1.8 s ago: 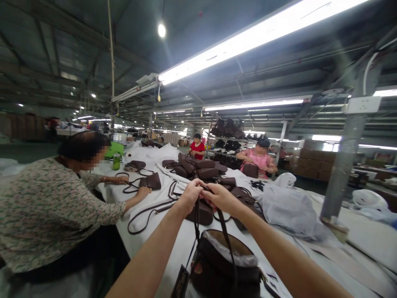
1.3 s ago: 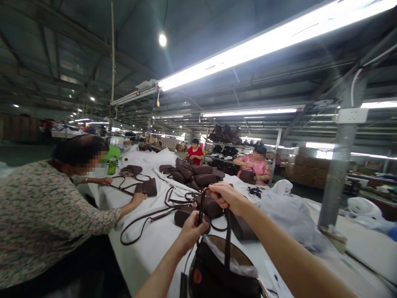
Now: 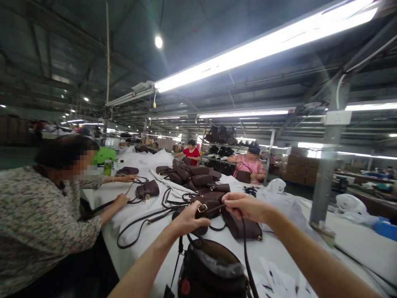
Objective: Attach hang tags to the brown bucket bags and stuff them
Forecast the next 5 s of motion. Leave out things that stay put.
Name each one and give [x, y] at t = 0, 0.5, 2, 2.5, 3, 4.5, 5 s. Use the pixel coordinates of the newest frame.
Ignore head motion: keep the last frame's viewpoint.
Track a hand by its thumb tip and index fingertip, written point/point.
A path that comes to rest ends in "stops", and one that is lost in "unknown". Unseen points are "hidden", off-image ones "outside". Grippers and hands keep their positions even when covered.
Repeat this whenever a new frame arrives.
brown bucket bag with strap: [212, 272] [212, 270] [210, 275] [209, 278] [212, 282] [214, 276] [215, 275]
left hand: [211, 222]/[206, 213] [201, 198]/[201, 209] [193, 202]/[186, 207] [193, 203]/[186, 208] [210, 215]/[203, 213] [210, 223]/[208, 222] [208, 221]/[206, 221]
right hand: [222, 206]/[223, 205] [196, 211]/[203, 214] outside outside [212, 207]/[204, 202] [290, 297]/[288, 295] [301, 284]/[299, 287]

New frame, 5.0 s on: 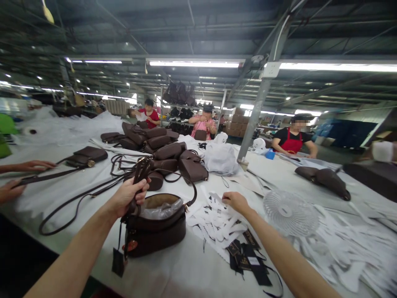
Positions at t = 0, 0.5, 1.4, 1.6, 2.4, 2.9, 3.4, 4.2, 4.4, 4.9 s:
brown bucket bag with strap: [156, 225] [154, 229] [147, 231] [142, 234] [148, 222] [145, 225] [149, 228] [158, 231] [161, 231] [163, 231]
white tie strip: hidden [224, 205] [190, 215] [185, 228] [158, 196] [145, 181] [151, 194] [153, 187] stops
left hand: [150, 182]/[148, 182] [148, 184]/[147, 184] [146, 185]/[145, 186] [146, 187]/[145, 187] [140, 201]/[147, 168] [149, 200]/[152, 178] [143, 180]/[144, 190] [150, 185]/[152, 187] [150, 187]/[154, 187] [150, 191]/[155, 192]
right hand: [225, 200]/[223, 202] [226, 206]/[223, 210] [185, 204]/[187, 214] [167, 204]/[171, 213] [142, 191]/[141, 187] [147, 176]/[149, 179] [146, 197]/[153, 197] [148, 186]/[155, 196] [150, 189]/[156, 197] [149, 188]/[156, 186]

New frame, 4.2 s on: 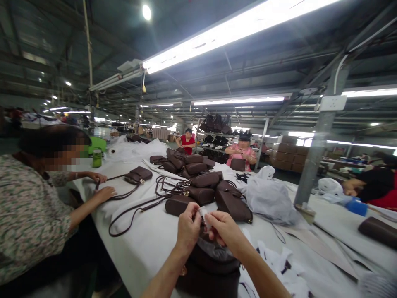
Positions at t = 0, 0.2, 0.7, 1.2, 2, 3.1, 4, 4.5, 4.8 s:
brown bucket bag with strap: [210, 267] [211, 268] [212, 268] [210, 268] [209, 266] [218, 269] [201, 261] [213, 266] [213, 273]
white tie strip: [203, 215] [204, 218] [204, 217] [208, 223] [205, 207] hidden hidden hidden hidden
left hand: [200, 212]/[201, 214] [200, 214]/[203, 215] [199, 219]/[203, 220] [200, 217]/[203, 218] [206, 228]/[213, 220] [211, 267]/[208, 270] [215, 282]/[209, 288] [206, 294]/[201, 268] [205, 288]/[201, 264]
right hand: [202, 213]/[206, 225] [202, 216]/[206, 227] [201, 215]/[205, 215] [207, 208]/[204, 213] [205, 197]/[206, 193] unknown

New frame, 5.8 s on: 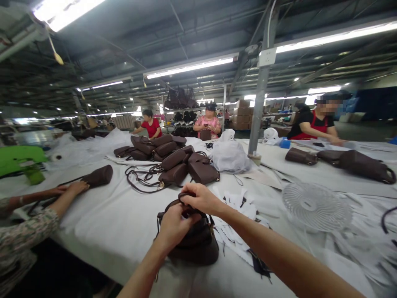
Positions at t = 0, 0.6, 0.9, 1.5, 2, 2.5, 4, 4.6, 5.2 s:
brown bucket bag with strap: [194, 238] [192, 236] [191, 236] [189, 237] [188, 235] [190, 240] [210, 245] [214, 242] [229, 234]
left hand: [197, 214]/[196, 212] [177, 206]/[181, 208] [165, 207]/[169, 202] [205, 237]/[210, 238] [206, 233]/[207, 240] [192, 222]/[196, 227] [190, 254]/[196, 232] [206, 251]/[211, 243] [226, 256]/[228, 253]
right hand: [182, 199]/[181, 200] [204, 212]/[198, 205] [204, 215]/[199, 207] [223, 242]/[210, 227] [212, 243]/[206, 231] [201, 240]/[203, 235] [237, 225]/[238, 221] [207, 249]/[209, 258] [232, 236]/[231, 247]

